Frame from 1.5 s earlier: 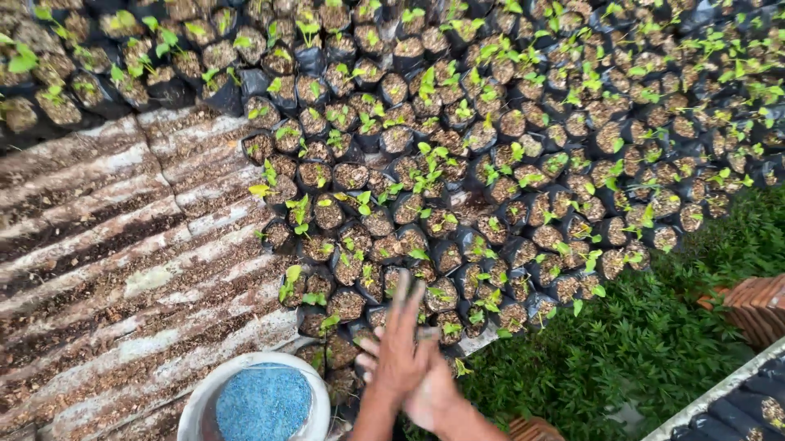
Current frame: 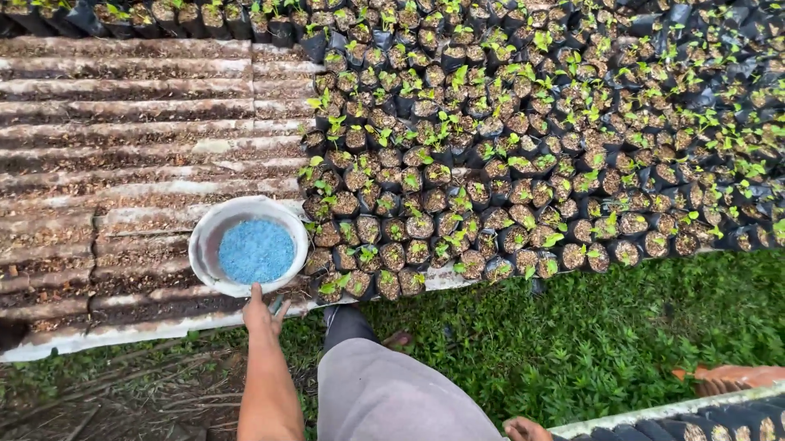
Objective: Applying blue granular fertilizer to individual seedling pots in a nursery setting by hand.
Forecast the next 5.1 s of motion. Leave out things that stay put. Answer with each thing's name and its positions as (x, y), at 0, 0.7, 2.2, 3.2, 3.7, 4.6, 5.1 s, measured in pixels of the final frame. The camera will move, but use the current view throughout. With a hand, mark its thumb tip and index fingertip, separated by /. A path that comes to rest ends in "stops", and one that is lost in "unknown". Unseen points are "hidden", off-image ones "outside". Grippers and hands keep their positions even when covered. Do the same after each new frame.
white bucket of blue fertilizer: (249, 246) (235, 265) (516, 329) (474, 394) (489, 395) (509, 381) (525, 361)
left hand: (256, 284)/(258, 290) (253, 306)/(248, 306) (460, 359)/(452, 336) (472, 357)/(473, 360) (478, 371)/(471, 365) (471, 348)/(477, 342) (386, 280)/(388, 279)
right hand: (504, 421)/(502, 422) (492, 409)/(485, 407) outside (571, 425)/(542, 395) (567, 427)/(544, 397) (601, 421)/(580, 398) (626, 428)/(605, 410)

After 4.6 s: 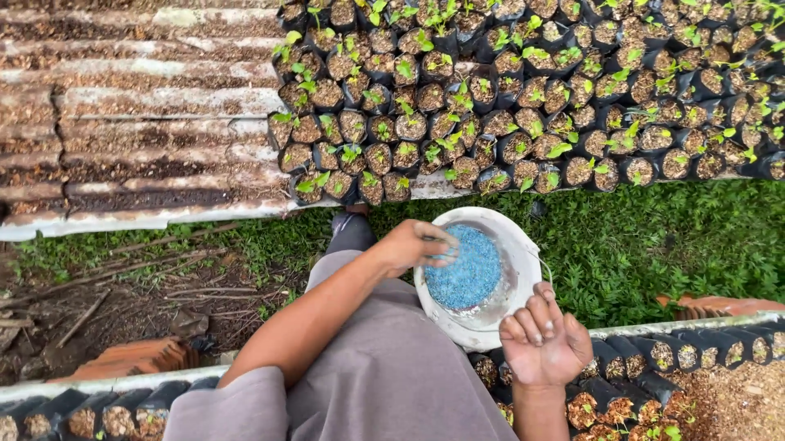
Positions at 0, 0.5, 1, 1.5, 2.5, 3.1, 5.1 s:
white bucket of blue fertilizer: (478, 277) (502, 268) (494, 245) (494, 239) (484, 257) (477, 269) hidden
left hand: (449, 249)/(457, 244) (372, 181)/(374, 180) (374, 169)/(373, 168) (389, 132)/(390, 129) (423, 113)/(427, 113) (471, 101)/(473, 100) (419, 26)/(418, 21)
right hand: (567, 319)/(551, 298) (593, 327)/(574, 311) (572, 316)/(559, 303) (566, 312)/(550, 298) (541, 335)/(528, 331) (533, 356)/(521, 348) unknown

